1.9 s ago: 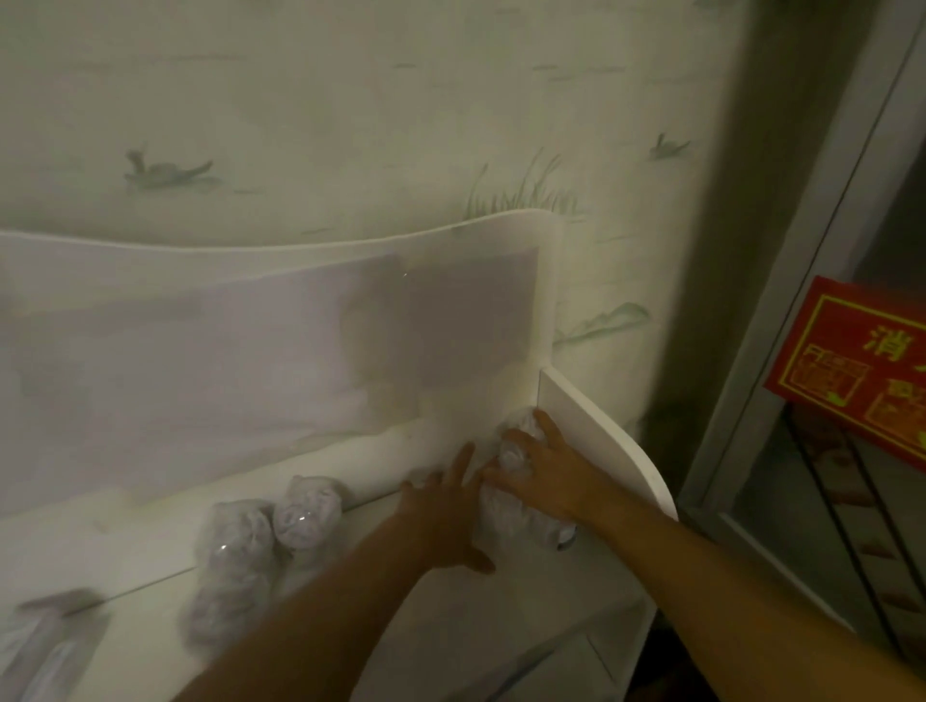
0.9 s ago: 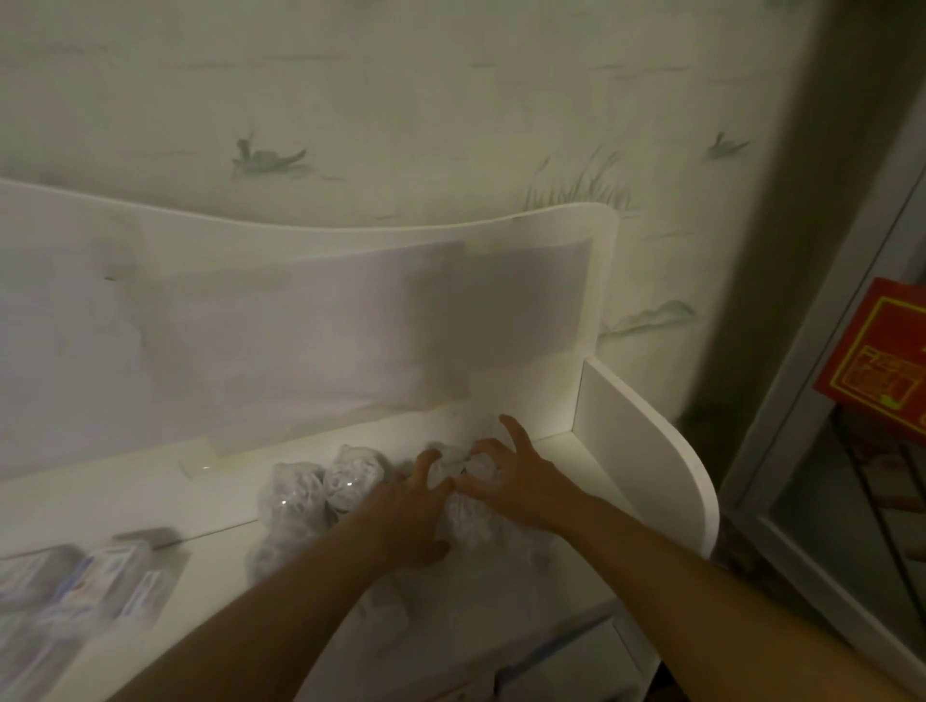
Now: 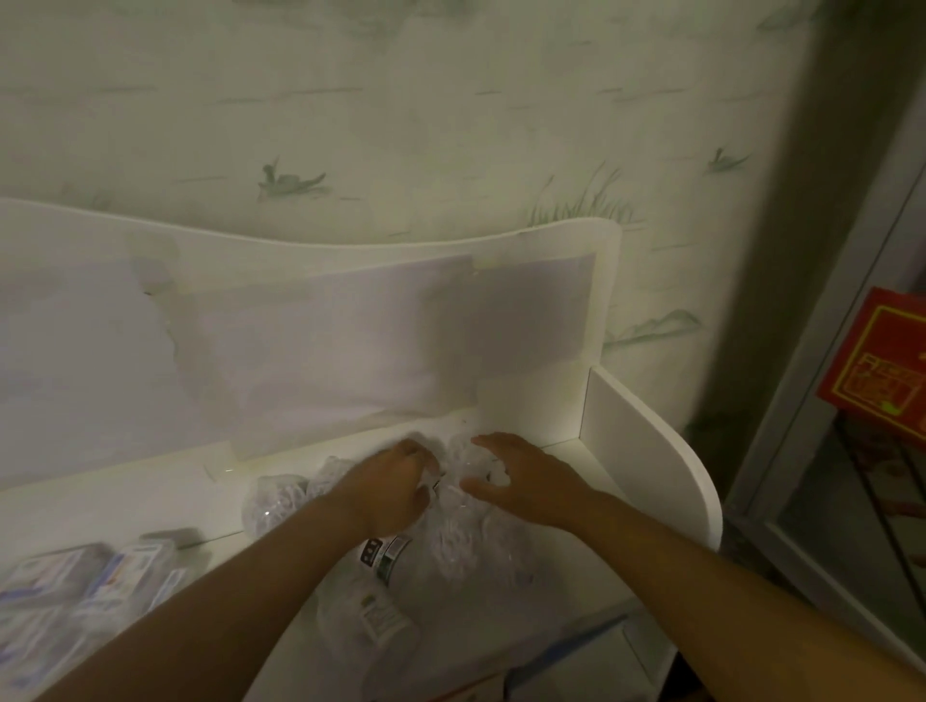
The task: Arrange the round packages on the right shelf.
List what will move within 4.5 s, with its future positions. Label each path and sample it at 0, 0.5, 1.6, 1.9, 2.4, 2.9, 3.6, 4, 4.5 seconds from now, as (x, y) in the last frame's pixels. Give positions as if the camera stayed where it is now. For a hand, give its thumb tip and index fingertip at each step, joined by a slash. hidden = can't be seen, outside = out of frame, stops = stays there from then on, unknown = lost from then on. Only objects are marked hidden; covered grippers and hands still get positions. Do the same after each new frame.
round cotton swab tub: (506, 550) (515, 537) (552, 444) stops
round cotton swab tub: (469, 457) (479, 462) (509, 459) stops
round cotton swab tub: (430, 478) hidden hidden (464, 499) (466, 491) (468, 484) (518, 493) (533, 487) (529, 491)
round cotton swab tub: (453, 538) (453, 538) (453, 538) (453, 538) (462, 534) (463, 547) (578, 477) stops
left hand: (429, 482)/(442, 456) (465, 458)/(493, 432) (518, 462)/(519, 413) (506, 433)/(502, 397) (450, 507)/(471, 460) (464, 512)/(475, 454) (521, 515)/(523, 458) (537, 513)/(528, 455) (534, 520)/(526, 464)
right hand: (460, 482)/(472, 434) (508, 578)/(493, 496) (545, 457)/(553, 402) (543, 448)/(539, 402) (447, 565)/(440, 488) (449, 579)/(448, 498) (571, 503)/(574, 441) (568, 494)/(572, 438) (566, 507)/(573, 446)

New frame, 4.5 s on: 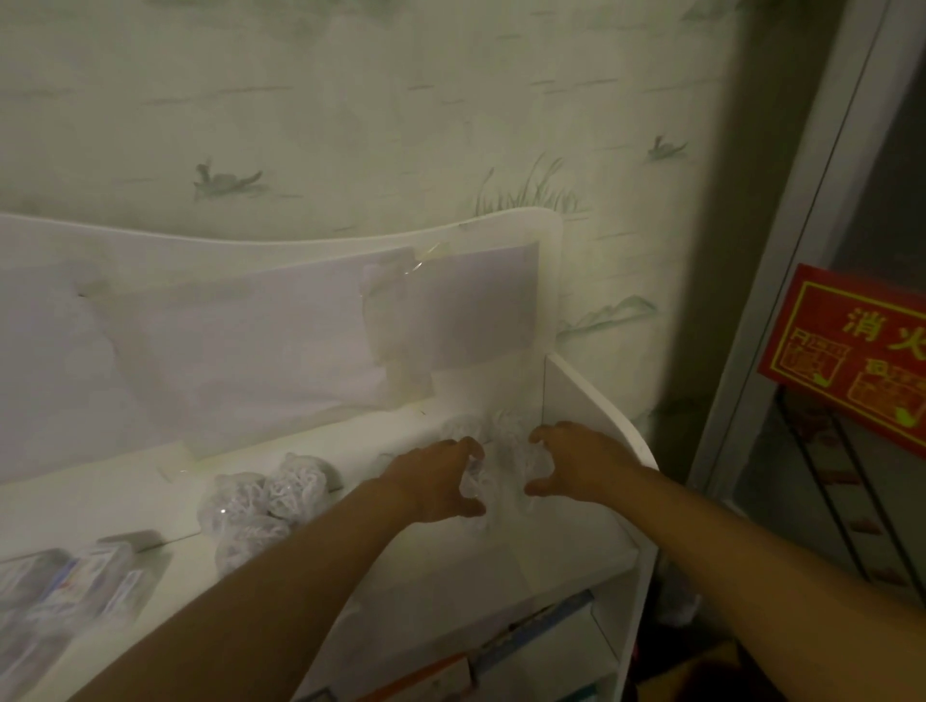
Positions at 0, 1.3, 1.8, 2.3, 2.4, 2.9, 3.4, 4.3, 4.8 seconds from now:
round cotton swab tub: hidden (336, 537) (353, 517) (367, 491) (367, 490) (416, 552) (463, 570) (503, 529) (513, 525)
round cotton swab tub: hidden (364, 499) (376, 464) (397, 429) (404, 433) (462, 496) (553, 541) (552, 518) (557, 519)
left hand: (487, 506)/(482, 451) (314, 544)/(358, 502) (340, 525)/(371, 481) (359, 507)/(378, 445) (364, 509)/(379, 444) (430, 567)/(442, 488) (477, 583)/(489, 509) (515, 551)/(503, 483) (532, 546)/(518, 479)
right hand: (519, 491)/(528, 432) (387, 504)/(357, 469) (376, 491)/(377, 439) (386, 456)/(399, 399) (387, 459)/(408, 403) (428, 518)/(464, 433) (530, 557)/(555, 482) (533, 531)/(549, 468) (541, 533)/(557, 465)

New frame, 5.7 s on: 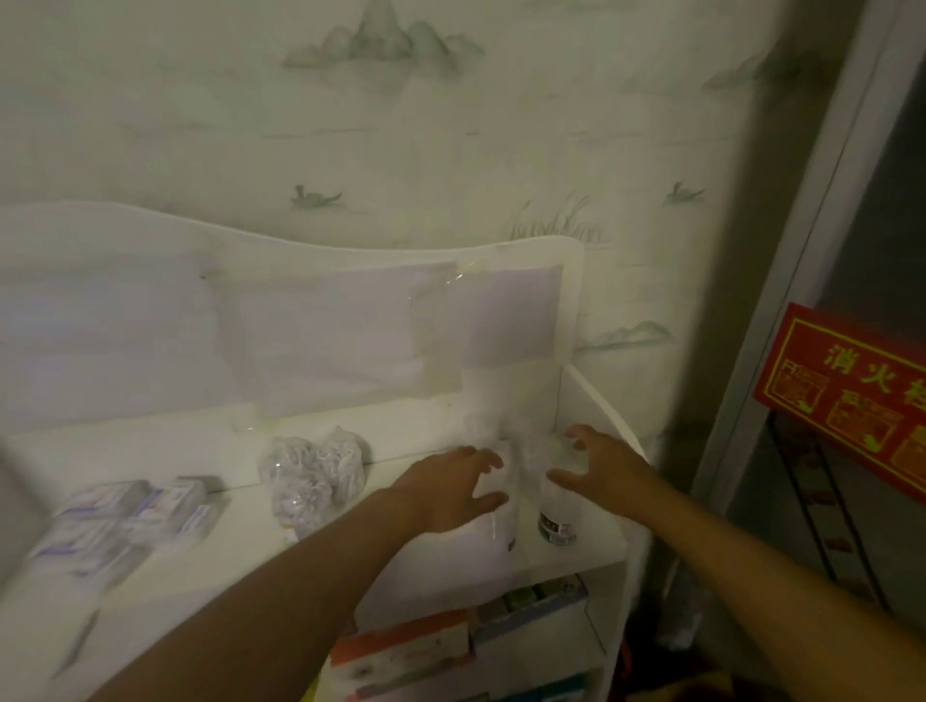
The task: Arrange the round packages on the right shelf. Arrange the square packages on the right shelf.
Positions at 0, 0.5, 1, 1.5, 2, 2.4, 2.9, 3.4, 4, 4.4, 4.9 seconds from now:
round cotton swab tub: (340, 462) (340, 462) (330, 459) (357, 459) (371, 463) stops
round cotton swab tub: (301, 501) (301, 501) (301, 501) (301, 501) (301, 501) (317, 515) (276, 531) (294, 534) (297, 546) (297, 546) hidden
round cotton swab tub: (354, 546) (354, 546) (354, 546) (354, 546) (354, 546) (368, 549) (354, 500) (379, 519) (380, 523) (381, 516) (381, 516)
square clear floss pick box: (104, 502) (104, 502) (104, 502) (104, 502) (104, 502) (104, 502) (104, 502) (104, 502) (104, 502) (113, 501) (125, 500)
left hand: (507, 493)/(501, 458) (299, 484)/(309, 460) (274, 486)/(290, 427) (292, 489)/(286, 438) (281, 469)/(298, 416) (303, 533)/(347, 470) (278, 551)/(301, 489) (303, 548)/(306, 488) (314, 521)/(308, 478) (151, 495)/(165, 466) (81, 513)/(122, 469)
right hand: (543, 473)/(564, 429) (379, 474)/(385, 447) (339, 477)/(319, 430) (352, 478)/(345, 427) (372, 468)/(361, 420) (338, 534)/(365, 485) (342, 535)/(356, 456) (395, 538)/(360, 479) (362, 516)/(366, 460) (300, 460)/(305, 428) (149, 516)/(165, 475)

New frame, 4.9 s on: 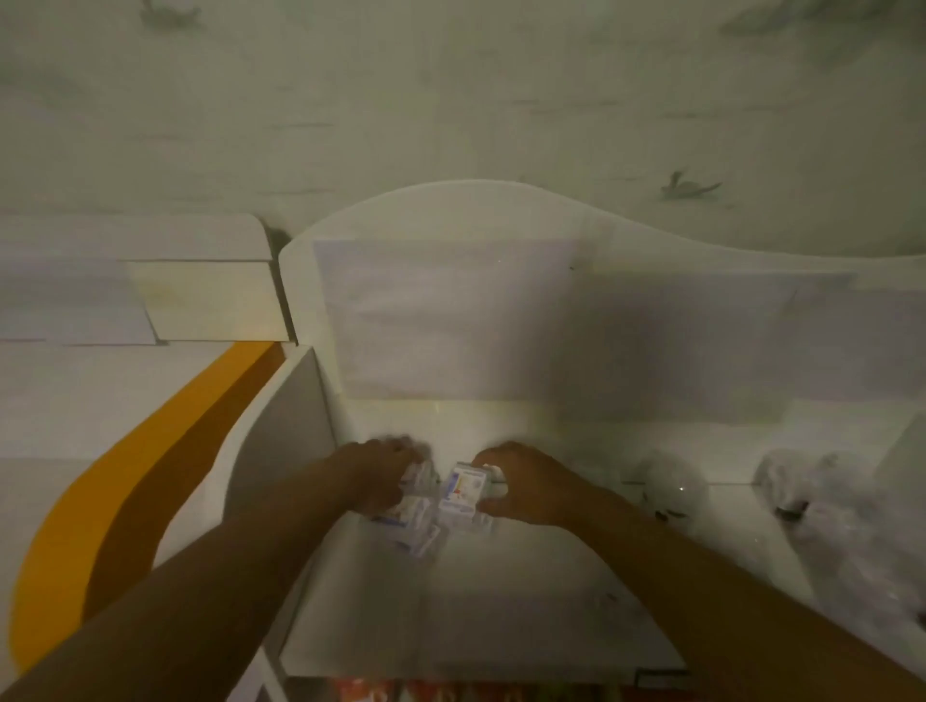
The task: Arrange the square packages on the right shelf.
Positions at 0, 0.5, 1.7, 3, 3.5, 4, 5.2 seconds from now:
square clear floss pick box: (420, 476) (414, 484) hidden (400, 512) (398, 498) (406, 498) (389, 487)
square clear floss pick box: hidden hidden (513, 526) (458, 506) (474, 495) stops
square clear floss pick box: hidden hidden (473, 518) (462, 561) (462, 561) (462, 561) (431, 554)
square clear floss pick box: hidden hidden hidden hidden (540, 550) (540, 550) (522, 525)
square clear floss pick box: (401, 512) (394, 530) (454, 605) stops
left hand: (403, 485)/(424, 447) (439, 505)/(422, 466) (476, 510)/(475, 477) (394, 533)/(406, 484) (382, 515)/(401, 474) (393, 517)/(412, 468) (409, 571)/(451, 522)
right hand: (475, 505)/(473, 463) (444, 539)/(446, 468) (505, 572)/(492, 505) (456, 530)/(457, 482) (482, 515)/(472, 472) (471, 511)/(462, 463) (508, 557)/(503, 505)

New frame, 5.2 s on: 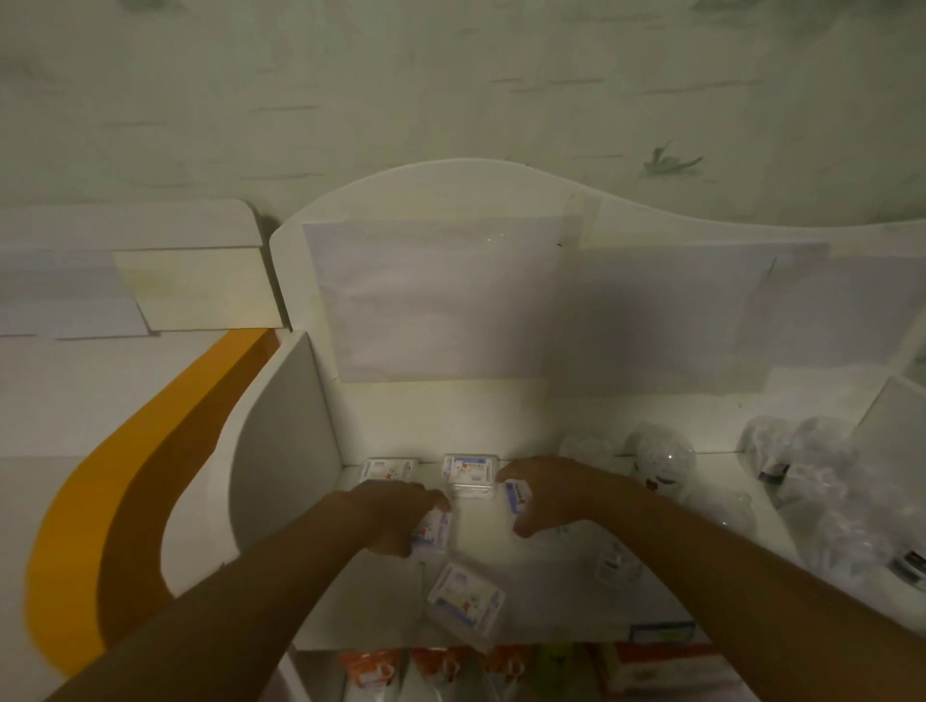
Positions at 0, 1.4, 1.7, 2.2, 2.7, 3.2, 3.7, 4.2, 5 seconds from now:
square clear floss pick box: (431, 530) (392, 523) (393, 517) (395, 512) (403, 509) (380, 513) stops
square clear floss pick box: (518, 498) (449, 510) (458, 513) (464, 514) stops
square clear floss pick box: (466, 601) (466, 601) (466, 601) (466, 601) (466, 601) (456, 612) (477, 613) (396, 584) (387, 580)
square clear floss pick box: hidden hidden hidden hidden hidden (535, 511) (525, 511) (518, 495) (461, 564)
left hand: (411, 546)/(450, 498) (378, 545)/(401, 493) (380, 538)/(403, 484) (385, 536)/(403, 483) (401, 520)/(412, 470) (453, 623)/(504, 550) (461, 624)/(501, 564) (390, 597)/(406, 532) (381, 593)/(397, 537)
right hand: (507, 527)/(499, 479) (453, 529)/(430, 476) (463, 533)/(440, 488) (466, 537)/(446, 487) (467, 508)/(458, 459) (522, 549)/(516, 482) (529, 538)/(522, 482) (521, 522)/(512, 463) (467, 590)/(450, 529)

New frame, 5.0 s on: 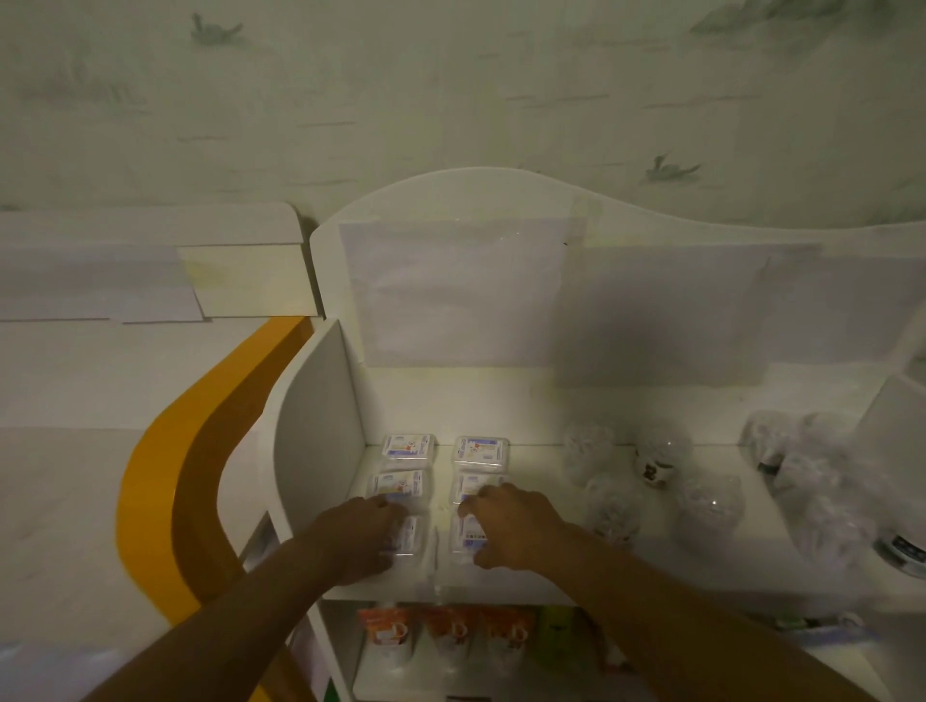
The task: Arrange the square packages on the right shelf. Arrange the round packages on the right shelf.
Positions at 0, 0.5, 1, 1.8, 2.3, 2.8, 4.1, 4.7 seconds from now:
round cotton swab tub: (587, 447) (587, 447) (587, 448) (585, 449) (585, 440) (584, 439) (571, 436) hidden
round cotton swab tub: (612, 511) (612, 511) (612, 511) (612, 511) (615, 495) (619, 493) (602, 489) (607, 497)
left hand: (398, 550)/(413, 504) (404, 561)/(419, 504) (467, 475)/(488, 455) (578, 476)/(572, 442) (574, 452)/(555, 433) (587, 430)/(581, 436) (564, 429)/(561, 429) (643, 383)/(638, 363)
right hand: (475, 552)/(461, 500) (472, 542)/(466, 487) (538, 484)/(532, 455) (577, 469)/(599, 432) (624, 442)/(624, 429) (616, 431)/(599, 432) (606, 428)/(589, 430) (645, 390)/(637, 371)

